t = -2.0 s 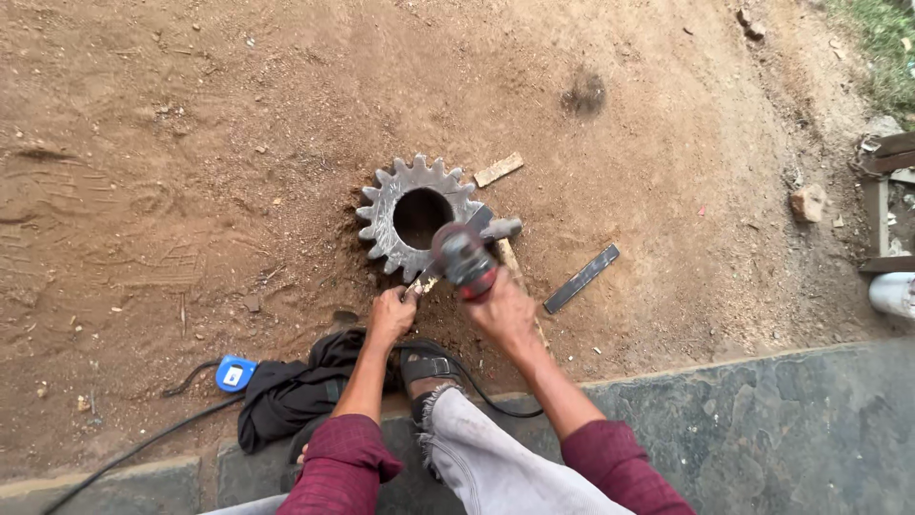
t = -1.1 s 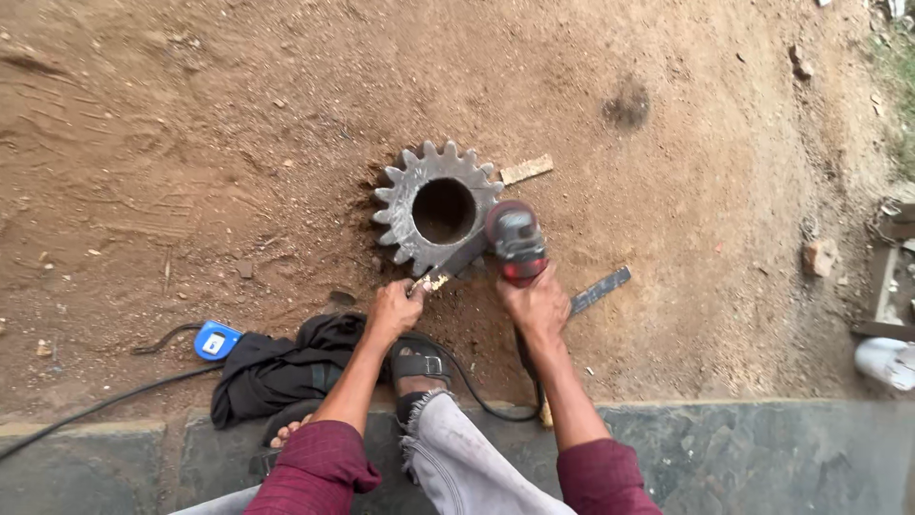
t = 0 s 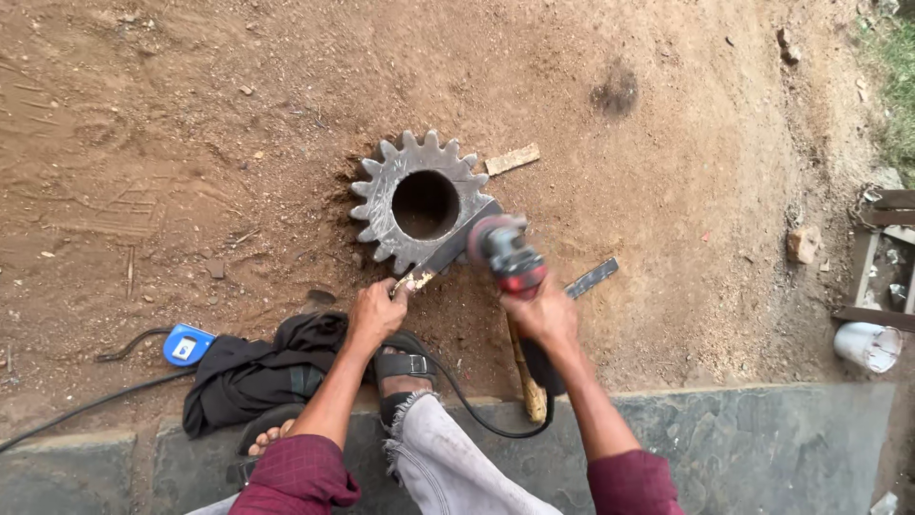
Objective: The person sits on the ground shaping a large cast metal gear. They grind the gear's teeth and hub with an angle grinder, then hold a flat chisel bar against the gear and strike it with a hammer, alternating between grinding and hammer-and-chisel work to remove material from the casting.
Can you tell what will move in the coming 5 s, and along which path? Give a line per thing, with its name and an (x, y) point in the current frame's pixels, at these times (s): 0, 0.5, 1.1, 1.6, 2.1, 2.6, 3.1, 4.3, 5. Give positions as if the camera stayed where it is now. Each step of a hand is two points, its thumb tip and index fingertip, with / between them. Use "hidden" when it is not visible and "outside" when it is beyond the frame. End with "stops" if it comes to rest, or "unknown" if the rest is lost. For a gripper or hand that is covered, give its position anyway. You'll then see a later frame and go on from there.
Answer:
red and black angle grinder: (515, 265) (502, 269) (494, 269) (492, 263) (521, 238) (536, 229) (543, 294) (488, 254) (488, 265)
flat metal bar with chipped yellow paint: (450, 249) (447, 260) (443, 264) (444, 260) (438, 251) (422, 243) (401, 236) (405, 254) (414, 256)
left hand: (410, 280)/(396, 280) (415, 280)/(402, 279) (413, 280)/(400, 277) (412, 278)/(400, 277) (395, 283)/(392, 290) (379, 275)/(378, 287) (362, 286)/(348, 276) (373, 279)/(367, 293) (386, 276)/(366, 282)
right hand: (507, 299)/(543, 276) (495, 305)/(531, 278) (482, 296)/(519, 276) (478, 290)/(520, 277) (503, 262)/(550, 243) (512, 247)/(551, 240) (521, 307)/(542, 298) (470, 281)/(508, 266) (475, 288)/(509, 270)

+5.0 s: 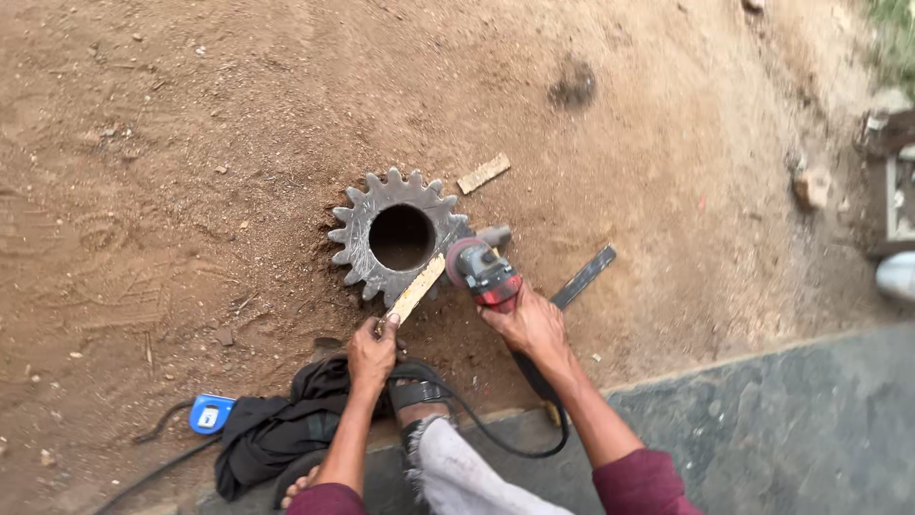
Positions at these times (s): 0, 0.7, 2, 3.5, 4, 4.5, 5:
red and black angle grinder: (492, 282) (490, 271) (473, 275) (471, 267) (449, 282) (464, 259) (467, 260)
flat metal bar with chipped yellow paint: (420, 286) (426, 285) (419, 280) (412, 278) (402, 290) (412, 282) (411, 276)
right hand: (482, 306)/(513, 282) (482, 306)/(519, 276) (477, 300)/(501, 265) (466, 298)/(501, 275) (454, 312)/(482, 279) (462, 290)/(496, 263) (456, 291)/(493, 264)

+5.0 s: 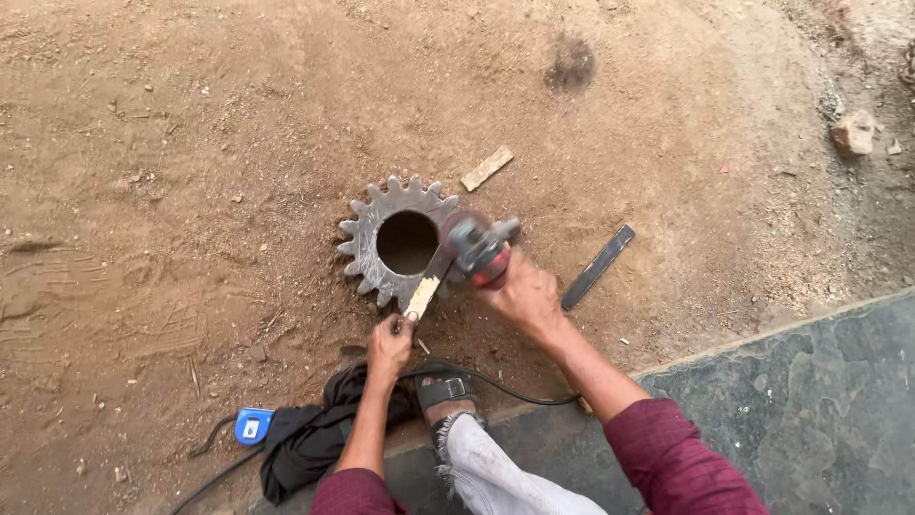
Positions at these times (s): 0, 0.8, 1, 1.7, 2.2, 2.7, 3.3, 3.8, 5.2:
red and black angle grinder: (483, 257) (484, 226) (464, 275) (489, 276) (494, 286) (501, 271) (503, 270) (505, 282) (519, 236)
flat metal bar with chipped yellow paint: (432, 279) (434, 268) (426, 288) (448, 287) (449, 291) (460, 283) (464, 286) (461, 287) (468, 265)
left hand: (417, 306)/(403, 312) (416, 307)/(407, 323) (417, 306)/(403, 316) (435, 307)/(427, 317) (439, 311)/(440, 319) (447, 305)/(444, 313) (450, 297)/(450, 300) (450, 293)/(447, 295) (444, 297)/(438, 297)
right hand: (475, 290)/(509, 259) (480, 252)/(514, 227) (472, 307)/(498, 267) (495, 305)/(518, 278) (500, 318)/(525, 279) (495, 300)/(524, 272) (495, 302)/(530, 273) (501, 314)/(533, 257) (514, 263)/(543, 243)

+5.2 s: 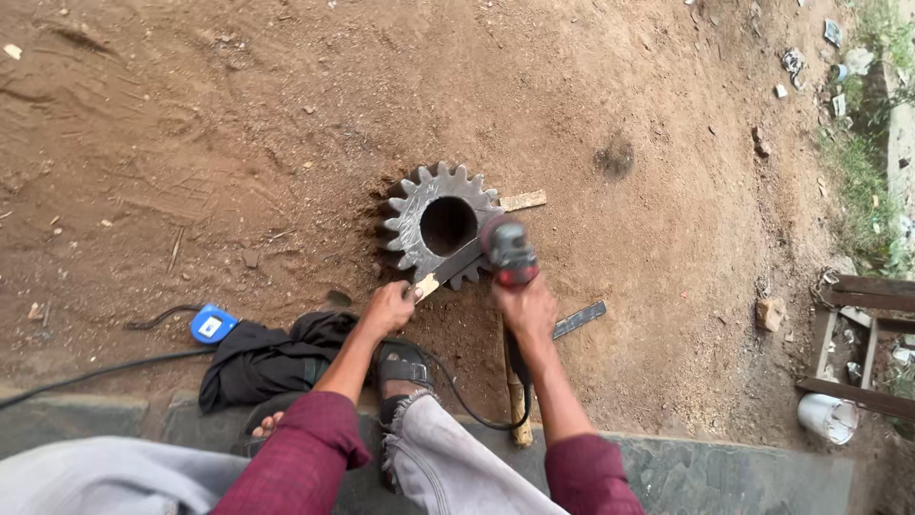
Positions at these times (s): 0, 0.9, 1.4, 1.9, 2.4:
red and black angle grinder: (513, 259) (503, 253) (488, 249) (494, 244) (480, 270)
flat metal bar with chipped yellow paint: (456, 263) (433, 261) (425, 262) (421, 255) (417, 258)
left hand: (423, 282)/(413, 280) (396, 288)/(382, 294) (390, 288)/(378, 298) (384, 286)/(369, 298) (383, 281)/(373, 296)
right hand: (500, 280)/(529, 274) (489, 277)/(523, 270) (472, 273)/(510, 261) (479, 271)/(519, 260) (466, 300)/(501, 288)

